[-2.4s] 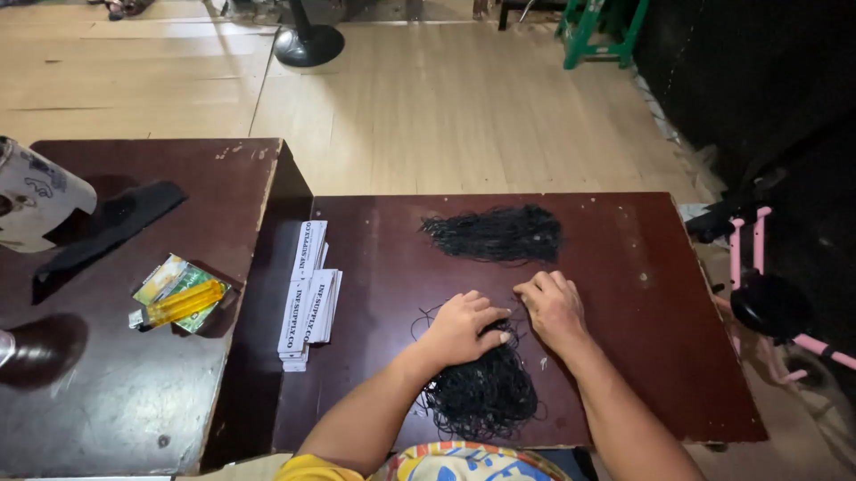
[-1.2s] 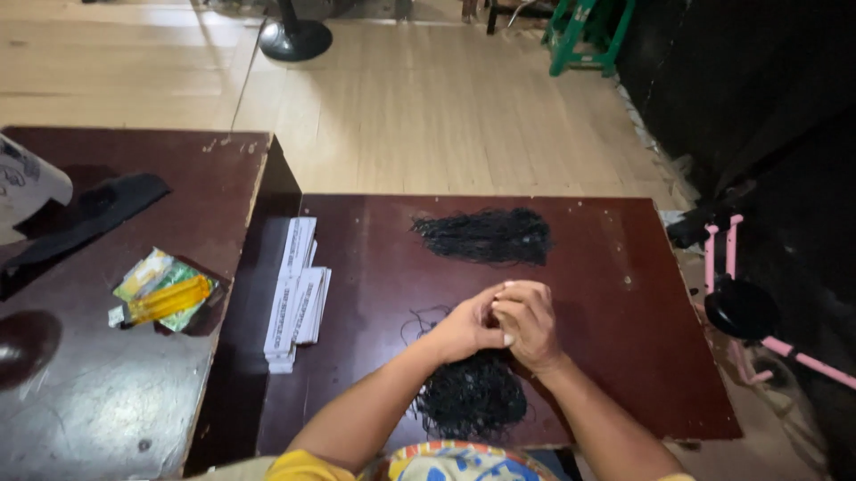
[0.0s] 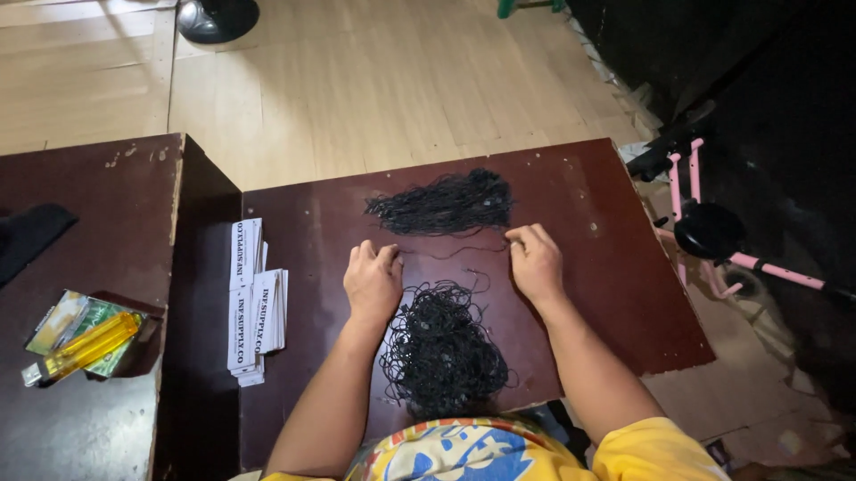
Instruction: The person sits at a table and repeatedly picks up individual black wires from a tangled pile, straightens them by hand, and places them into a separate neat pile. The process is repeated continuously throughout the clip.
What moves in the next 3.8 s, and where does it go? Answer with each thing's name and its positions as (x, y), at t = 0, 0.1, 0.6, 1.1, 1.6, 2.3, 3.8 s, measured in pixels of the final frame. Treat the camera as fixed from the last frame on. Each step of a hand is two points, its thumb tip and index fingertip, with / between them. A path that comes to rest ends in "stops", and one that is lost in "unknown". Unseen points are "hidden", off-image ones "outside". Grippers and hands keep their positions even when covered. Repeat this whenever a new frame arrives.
left hand: (399, 262)/(393, 251) (398, 259)/(394, 244) (426, 275)/(415, 251) (424, 274)/(410, 249) (421, 272)/(405, 245) (441, 285)/(428, 252) (467, 305)/(464, 270)
right hand: (514, 244)/(508, 237) (522, 242)/(515, 235) (512, 245)/(502, 237) (512, 247)/(502, 245) (505, 247)/(502, 241) (498, 249)/(490, 240) (477, 272)/(484, 275)

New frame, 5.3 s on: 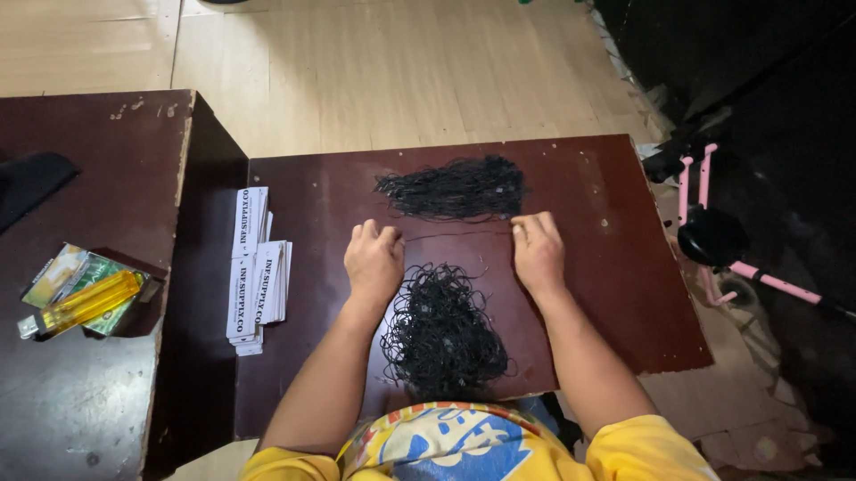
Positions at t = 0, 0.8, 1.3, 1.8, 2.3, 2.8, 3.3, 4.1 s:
left hand: (401, 243)/(395, 240) (413, 250)/(401, 227) (410, 243)/(400, 215) (406, 250)/(413, 244) (455, 279)/(440, 274) (468, 286)/(462, 277) (462, 283)/(456, 280) (455, 277)/(443, 276)
right hand: (518, 229)/(515, 224) (515, 237)/(509, 227) (509, 239)/(511, 220) (466, 288)/(466, 286) (465, 295)/(469, 294) (469, 278)/(477, 290) (465, 289)/(467, 274) (460, 308)/(460, 301)

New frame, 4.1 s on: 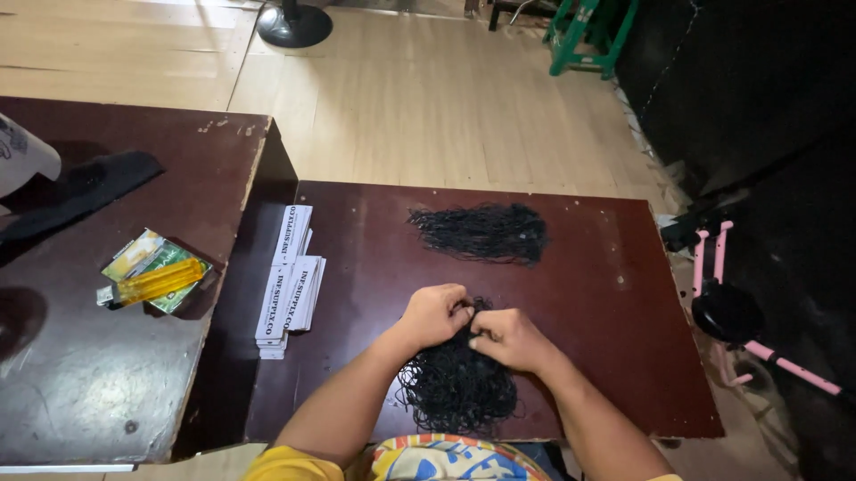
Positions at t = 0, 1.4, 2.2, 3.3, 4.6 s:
left hand: (473, 311)/(461, 309) (484, 333)/(472, 326) (469, 304)/(472, 297) (481, 315)/(486, 311) (484, 320)/(487, 321)
right hand: (474, 342)/(475, 335) (482, 323)/(487, 323) (470, 337)/(475, 328) (501, 306)/(500, 305) (523, 290)/(524, 285)

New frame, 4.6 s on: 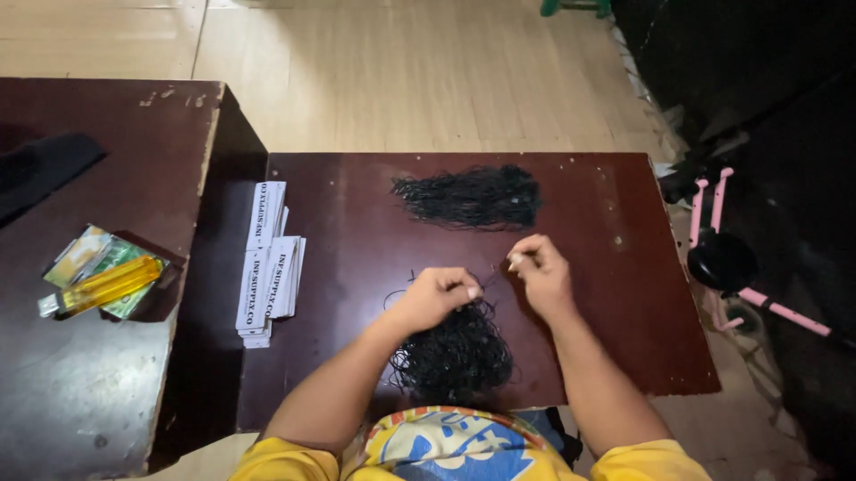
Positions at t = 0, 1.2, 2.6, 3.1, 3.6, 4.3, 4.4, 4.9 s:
thin black wire: (492, 274) (497, 257) (491, 266) (491, 263) (488, 256) (482, 269) stops
left hand: (476, 292)/(480, 292) (447, 297)/(461, 277) (447, 292)/(454, 298) (453, 303)/(463, 283) (453, 300)/(474, 266) (459, 292)/(468, 286) (460, 294)/(469, 287) (455, 298)/(478, 260)
right hand: (516, 256)/(517, 252) (547, 239)/(549, 236) (522, 247)/(524, 248) (521, 248)/(523, 248) (521, 248)/(524, 248) (503, 265)/(507, 264) stops

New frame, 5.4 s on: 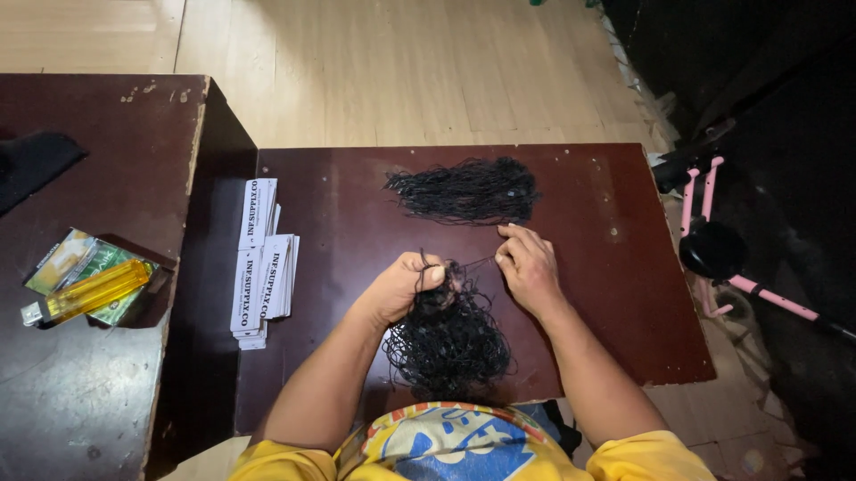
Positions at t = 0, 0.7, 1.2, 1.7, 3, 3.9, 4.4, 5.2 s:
thin black wire: (477, 262) (479, 260) (483, 261) (483, 263) (466, 235) (464, 232) (463, 224) (464, 221)
left hand: (452, 273)/(451, 279) (455, 281)/(464, 258) (457, 286)/(470, 274) (459, 296)/(469, 282) (413, 239)/(404, 241) (413, 251)/(416, 240) (423, 251)/(412, 227) (422, 246)/(406, 210)
right hand: (496, 257)/(501, 257) (495, 256)/(501, 257) (497, 255)/(504, 256) (517, 245)/(517, 246) (522, 236)/(522, 233) (527, 246)/(515, 243) (520, 244)/(520, 232) (512, 244)/(518, 224)

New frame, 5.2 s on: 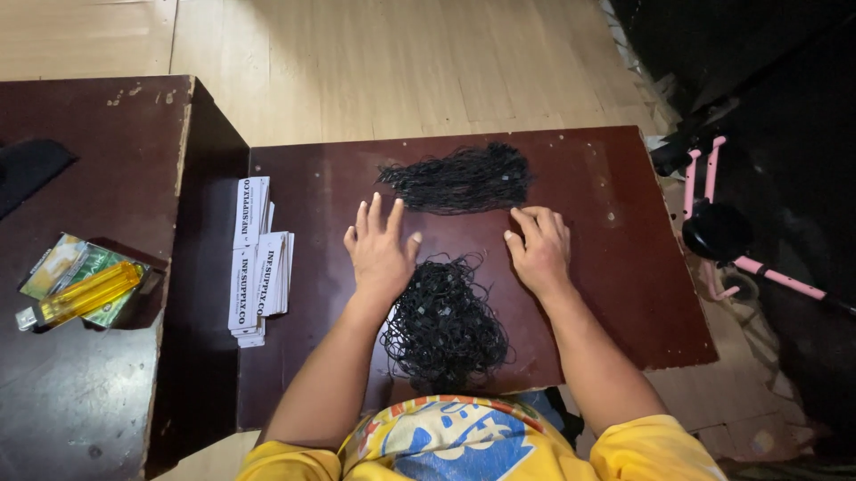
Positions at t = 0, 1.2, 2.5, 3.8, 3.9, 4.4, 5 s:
left hand: (417, 239)/(399, 203) (400, 246)/(406, 247) (435, 280)/(436, 271) (428, 274)/(432, 268) (428, 274)/(432, 267) (430, 276)/(434, 266) (477, 285)/(479, 263)
right hand: (507, 233)/(513, 213) (487, 253)/(485, 258) (473, 264)/(470, 262) (476, 266)/(470, 265) (467, 273)/(466, 267) (465, 272)/(472, 270) (475, 264)/(467, 256)

